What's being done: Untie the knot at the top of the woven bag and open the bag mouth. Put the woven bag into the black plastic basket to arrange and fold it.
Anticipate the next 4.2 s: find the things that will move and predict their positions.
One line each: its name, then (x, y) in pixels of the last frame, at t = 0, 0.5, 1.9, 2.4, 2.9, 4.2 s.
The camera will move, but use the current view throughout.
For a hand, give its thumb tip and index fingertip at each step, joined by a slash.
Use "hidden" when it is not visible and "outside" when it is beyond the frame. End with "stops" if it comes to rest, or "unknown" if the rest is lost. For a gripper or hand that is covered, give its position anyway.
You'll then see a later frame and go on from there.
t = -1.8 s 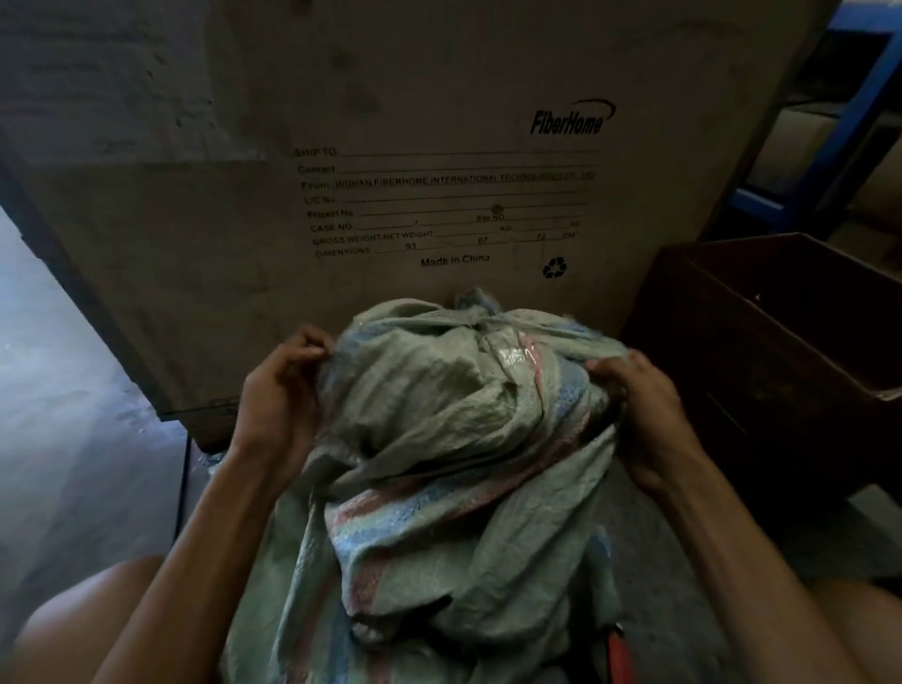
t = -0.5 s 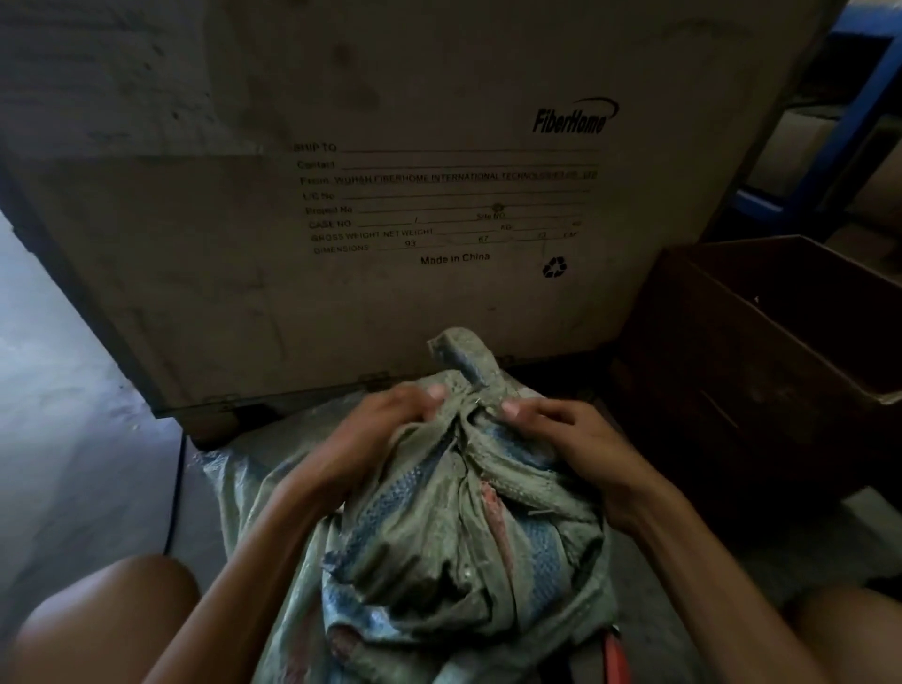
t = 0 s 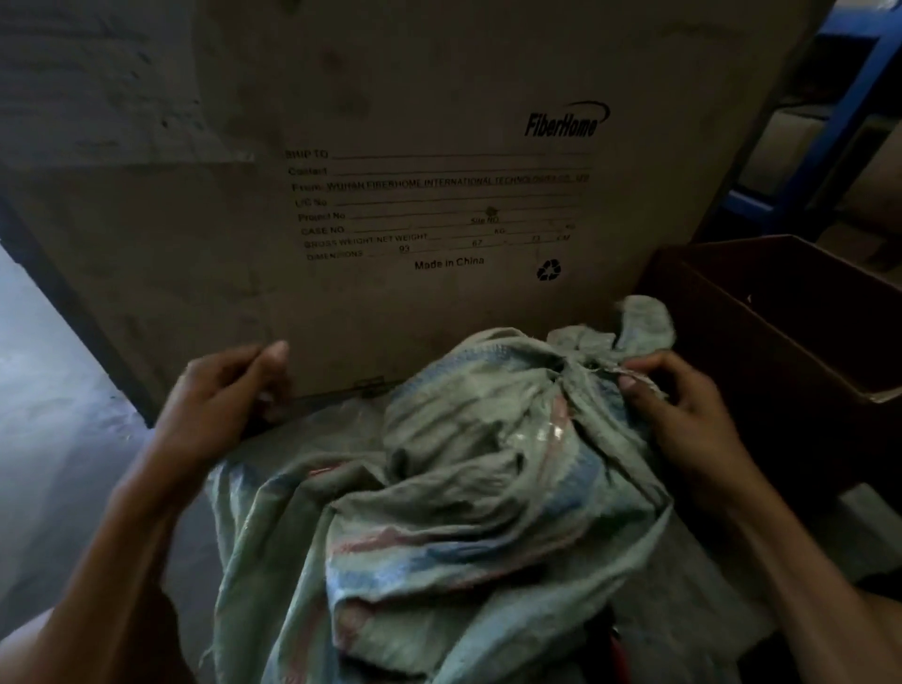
green striped woven bag: (451, 508) (425, 536) (442, 509) (439, 410) hidden hidden
left hand: (289, 333)/(296, 379) (451, 422)/(427, 423) (424, 437)/(337, 409) (359, 383)/(376, 396) unknown
right hand: (620, 373)/(616, 372) (488, 431)/(521, 424) (507, 461)/(570, 393) (557, 366)/(534, 380) unknown

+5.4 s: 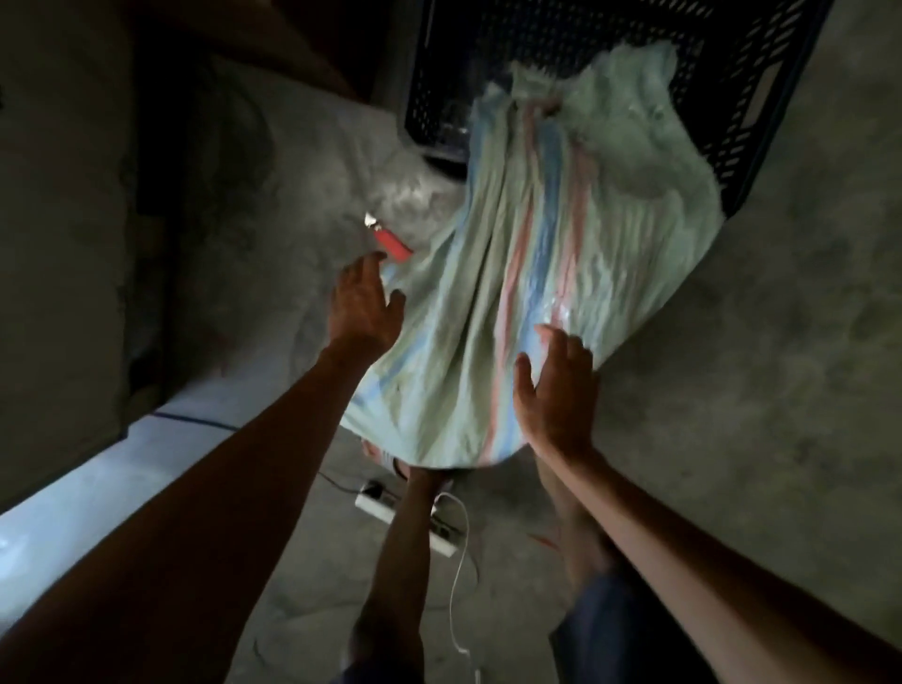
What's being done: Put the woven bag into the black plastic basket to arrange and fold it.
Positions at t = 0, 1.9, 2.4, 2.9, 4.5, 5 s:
green striped woven bag: (536, 268) (486, 184) (499, 199) (498, 195) hidden hidden
left hand: (400, 293)/(381, 265) (413, 200)/(345, 186) (433, 215)/(358, 214) (445, 229)/(394, 219) unknown
right hand: (521, 357)/(537, 334) (521, 184)/(505, 184) (537, 300)/(572, 282) (551, 266)/(554, 263) unknown

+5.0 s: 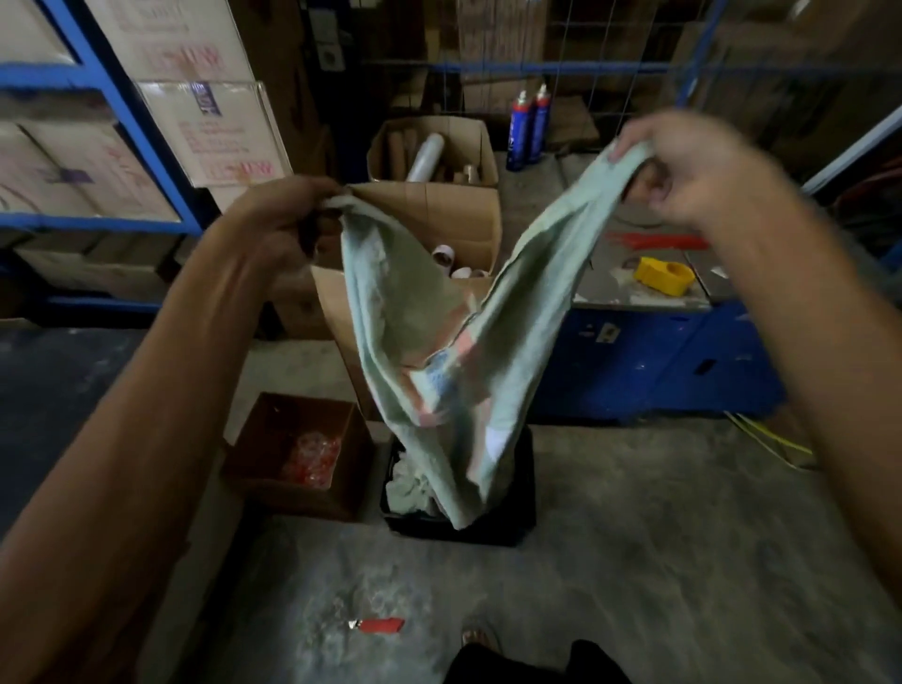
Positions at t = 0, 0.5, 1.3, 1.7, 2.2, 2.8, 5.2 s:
green striped woven bag: (458, 367) (476, 302) (470, 304) (477, 309) (529, 286) (539, 248) hidden
left hand: (346, 192)/(333, 193) outside/(408, 3) (436, 17)/(430, 30) outside/(396, 15) (497, 145)/(471, 35) (529, 107)/outside unknown
right hand: (613, 160)/(633, 144) outside (491, 154)/(543, 139) (543, 221)/(529, 194) (553, 68)/outside (542, 209)/(563, 166) unknown

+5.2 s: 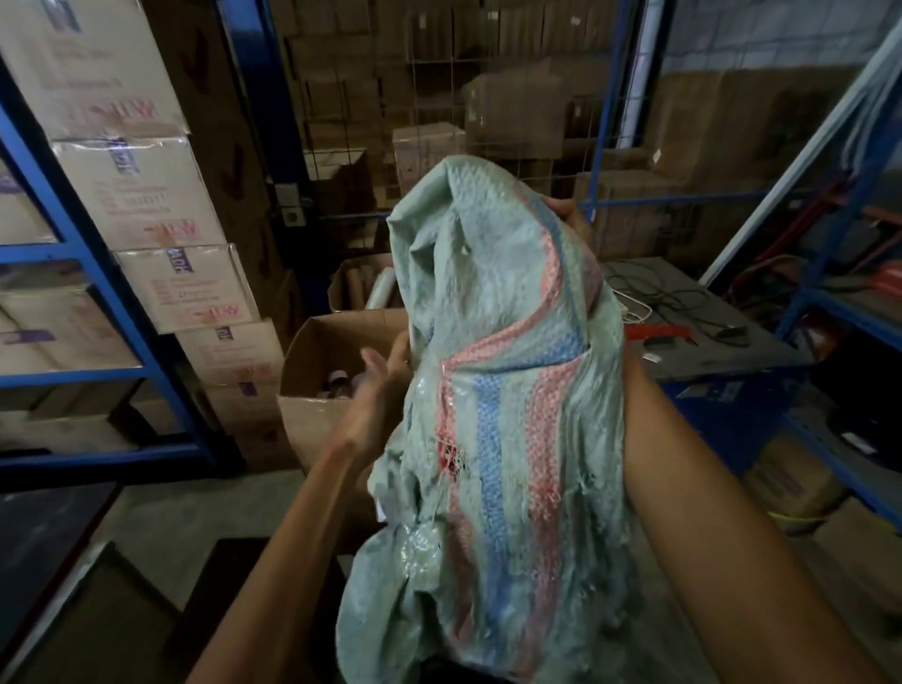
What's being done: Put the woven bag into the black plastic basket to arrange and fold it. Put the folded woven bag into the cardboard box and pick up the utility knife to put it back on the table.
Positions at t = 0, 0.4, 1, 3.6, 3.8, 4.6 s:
green striped woven bag: hidden (489, 431) (425, 386) (236, 556) (244, 600) (275, 588)

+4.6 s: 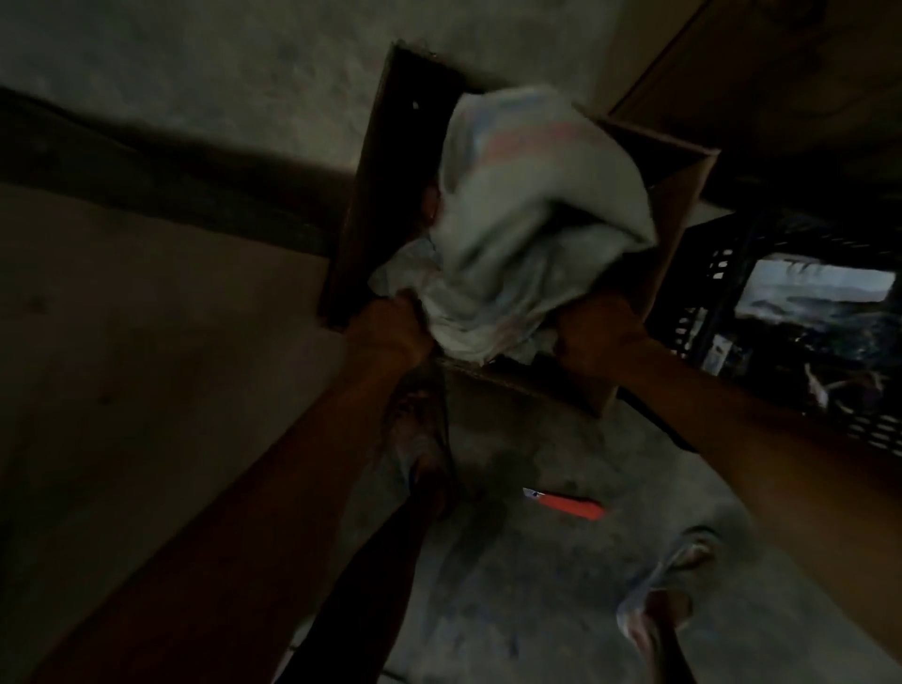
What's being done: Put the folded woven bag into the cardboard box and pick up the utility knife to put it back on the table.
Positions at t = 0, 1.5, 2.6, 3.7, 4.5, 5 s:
green striped woven bag: (521, 226) hidden hidden (491, 333) (491, 333) hidden
red utility knife: (565, 503) (565, 503) (579, 567) hidden hidden hidden
left hand: (427, 318)/(404, 297) (547, 642)/(502, 614) (512, 610)/(481, 583) unknown
right hand: (553, 338)/(543, 303) (611, 574)/(591, 536) (580, 583)/(584, 559) unknown

